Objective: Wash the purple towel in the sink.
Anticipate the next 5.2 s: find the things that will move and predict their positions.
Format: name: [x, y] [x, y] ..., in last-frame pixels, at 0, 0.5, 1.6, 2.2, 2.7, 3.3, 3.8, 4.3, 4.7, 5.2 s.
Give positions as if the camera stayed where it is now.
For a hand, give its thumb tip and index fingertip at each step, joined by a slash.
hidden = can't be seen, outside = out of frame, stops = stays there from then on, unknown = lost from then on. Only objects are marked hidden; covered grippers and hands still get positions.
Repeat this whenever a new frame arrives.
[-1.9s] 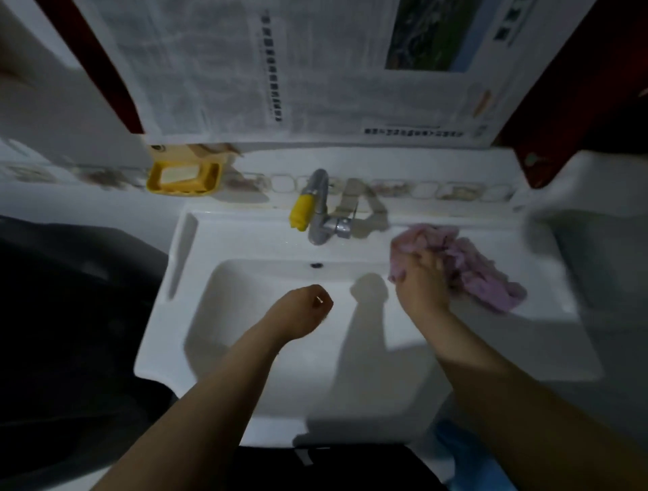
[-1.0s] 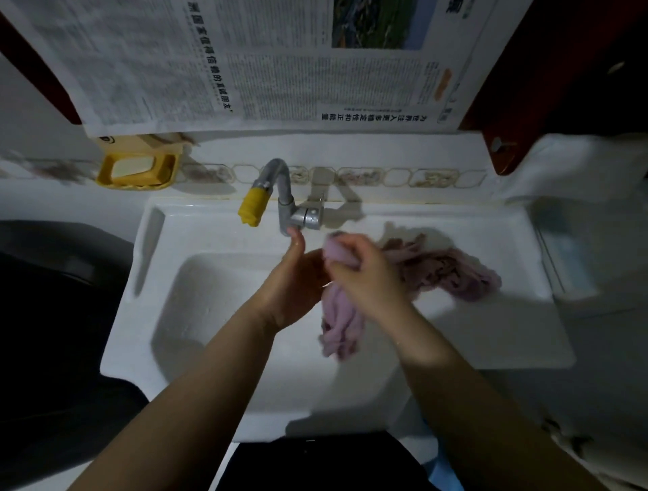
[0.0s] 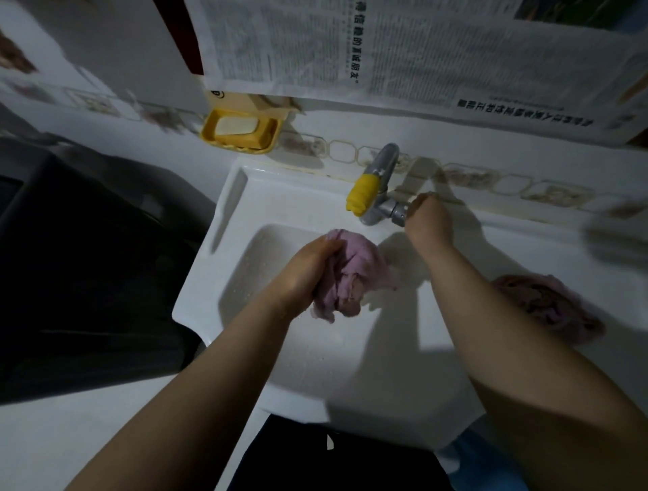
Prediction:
purple towel: [351, 271] [355, 269] [358, 269] [347, 268] [364, 289] [348, 272] [356, 266] [360, 279] [348, 281] [348, 268]
left hand: [336, 240]/[353, 247] [354, 239]/[368, 246] [328, 275]/[325, 266] [345, 265]/[336, 269] [354, 219]/[368, 239] [342, 233]/[344, 235] [341, 212]/[347, 242] [351, 225]/[368, 238] [346, 236]/[355, 265] [332, 200]/[349, 234]
right hand: [415, 204]/[422, 205] [421, 204]/[420, 204] [346, 260]/[357, 251] [367, 230]/[369, 240] [362, 208]/[359, 225] [346, 248]/[350, 262] [360, 206]/[352, 228] [357, 209]/[351, 232] [360, 216]/[361, 231] [352, 216]/[348, 244]

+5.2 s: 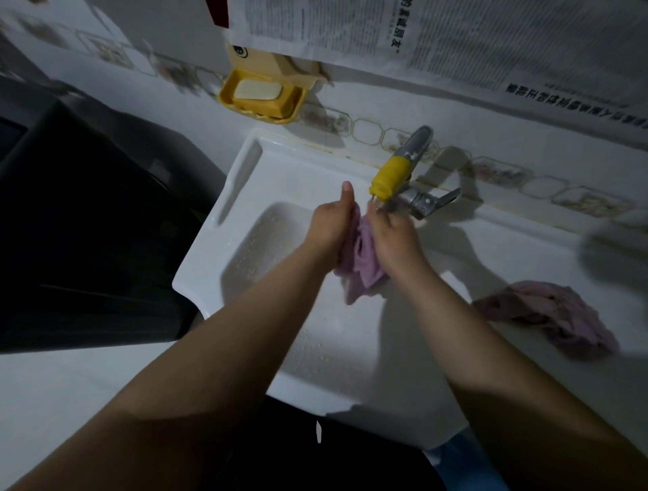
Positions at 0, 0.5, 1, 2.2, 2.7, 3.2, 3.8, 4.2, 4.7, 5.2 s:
purple towel: [360, 256] [377, 262] [358, 246] hidden [357, 264] [368, 240] [372, 268] [369, 263] [363, 244] [357, 242]
left hand: [352, 182]/[366, 220] [383, 210]/[392, 228] [329, 200]/[341, 213] unknown
right hand: [372, 201]/[364, 230] [388, 190]/[374, 210] [390, 246]/[416, 225] unknown

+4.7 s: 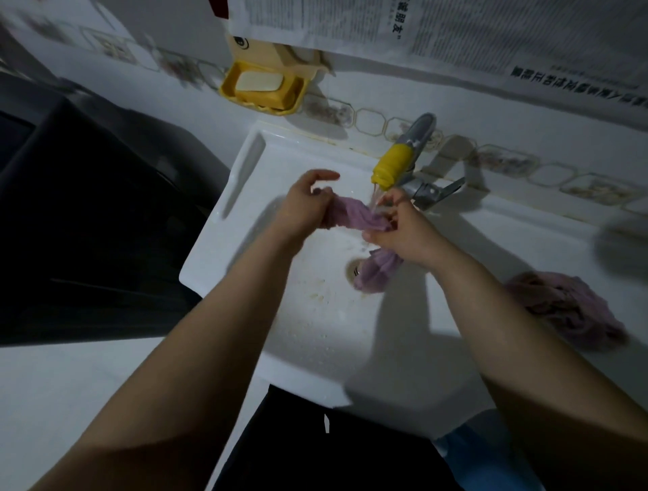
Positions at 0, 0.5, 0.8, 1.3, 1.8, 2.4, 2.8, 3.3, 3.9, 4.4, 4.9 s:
purple towel: [367, 235] [361, 233] [365, 258] [370, 253] [349, 233] [363, 262] [356, 262] [356, 241] [371, 260] [363, 264] [359, 248]
left hand: [327, 191]/[338, 180] [344, 186]/[335, 209] [356, 174]/[366, 195] [380, 193]/[393, 219] [341, 158]/[347, 188] [358, 190]/[365, 196] [370, 189]/[373, 209] [362, 191]/[348, 216] [364, 191]/[382, 217] [354, 186]/[372, 210] [339, 205]/[359, 216]
right hand: [360, 232]/[375, 208] [388, 199]/[388, 219] [357, 176]/[358, 215] [375, 180]/[377, 201] [350, 246]/[365, 256] [356, 174]/[352, 201] [354, 179]/[352, 213] [367, 206]/[362, 213] [375, 181]/[379, 205] [365, 184]/[363, 217] [365, 192]/[367, 219]

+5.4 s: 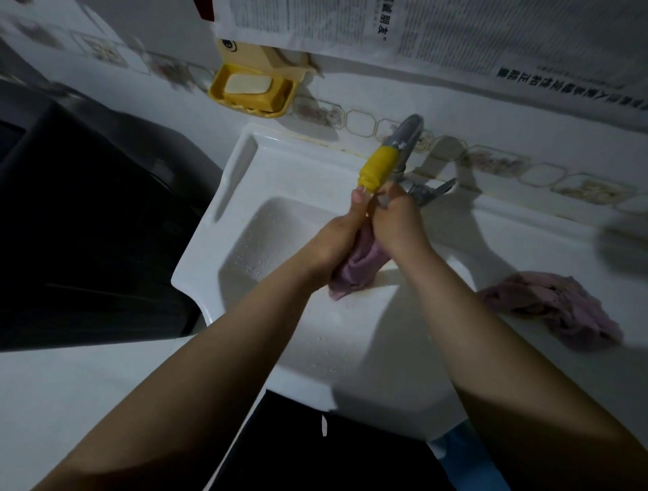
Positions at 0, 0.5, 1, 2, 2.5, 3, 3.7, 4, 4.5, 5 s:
purple towel: [359, 261] [345, 231] [348, 273] [347, 237] [355, 266] [362, 240] [362, 241] [361, 241] [367, 248] [353, 254]
left hand: [366, 195]/[388, 239] [318, 184]/[332, 197] [343, 195]/[352, 207] [332, 185]/[344, 197] [348, 198]/[361, 212] [361, 190]/[387, 215] [335, 205]/[327, 228] [323, 178]/[333, 203] [364, 200]/[372, 216] [369, 229]/[357, 258]
right hand: [364, 186]/[365, 197] [373, 215]/[364, 231] [352, 192]/[343, 218] [372, 213]/[368, 228] [354, 187]/[348, 217] [371, 184]/[359, 210] [374, 201]/[366, 209] [360, 224]/[369, 235] [369, 180]/[363, 204] [357, 196]/[350, 221]

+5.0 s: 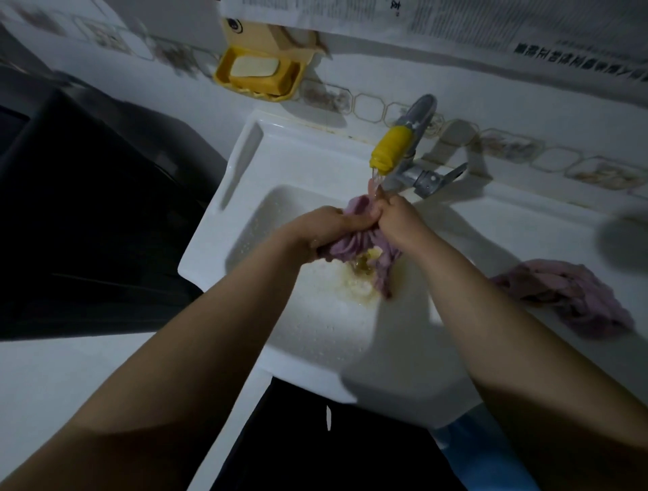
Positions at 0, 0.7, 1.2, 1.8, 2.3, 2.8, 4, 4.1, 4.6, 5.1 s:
purple towel: [362, 241] [349, 219] [351, 234] [332, 275] [332, 259] [341, 229] [345, 213] [339, 208] [346, 236] [365, 250]
left hand: [379, 215]/[366, 245] [317, 203]/[328, 203] [344, 211]/[358, 217] [313, 245]/[317, 260] [316, 235]/[315, 246] [301, 225]/[310, 219] [329, 200]/[335, 203] [319, 205]/[328, 195] [335, 196]/[359, 218] [363, 220]/[368, 216]
right hand: [366, 182]/[359, 207] [368, 203]/[362, 231] [355, 192]/[350, 223] [346, 274]/[356, 273] [354, 238]/[362, 271] [360, 210]/[356, 215] [373, 252]/[380, 249] [383, 228]/[382, 231] [333, 196]/[347, 223] [372, 180]/[363, 203]

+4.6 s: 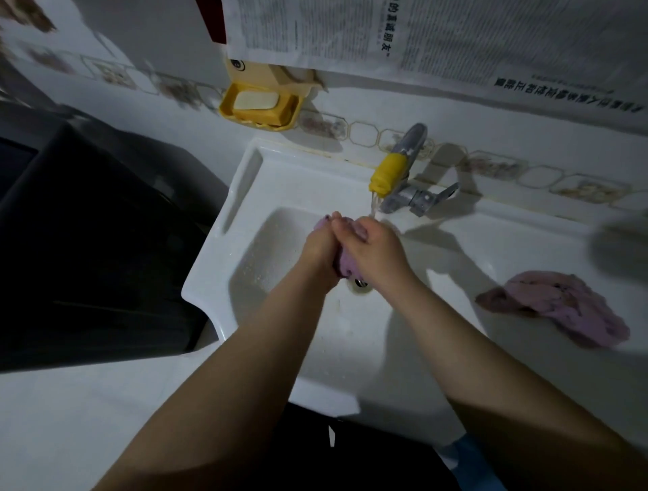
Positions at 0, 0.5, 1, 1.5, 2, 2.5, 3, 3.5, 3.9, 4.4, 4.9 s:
purple towel: [347, 255] [367, 267] [362, 243] [355, 235] [351, 250] [366, 250] [358, 242] [368, 257] [352, 240] [351, 248] [340, 246]
left hand: [335, 217]/[359, 237] [363, 239]/[368, 235] [343, 231]/[348, 247] [325, 220]/[342, 220] [347, 205]/[357, 210] [362, 219]/[367, 234] [344, 210]/[354, 216] [369, 216]/[377, 227] [347, 226]/[358, 230] [352, 209]/[365, 224] [357, 224]/[377, 228]
right hand: [334, 218]/[349, 243] [370, 201]/[362, 223] [400, 192]/[372, 211] [405, 197]/[388, 204] [359, 198]/[354, 229] [356, 233]/[351, 222] [380, 206]/[377, 232] [372, 190]/[372, 215] [359, 205]/[354, 211] [366, 200]/[361, 215] [340, 226]/[339, 217]

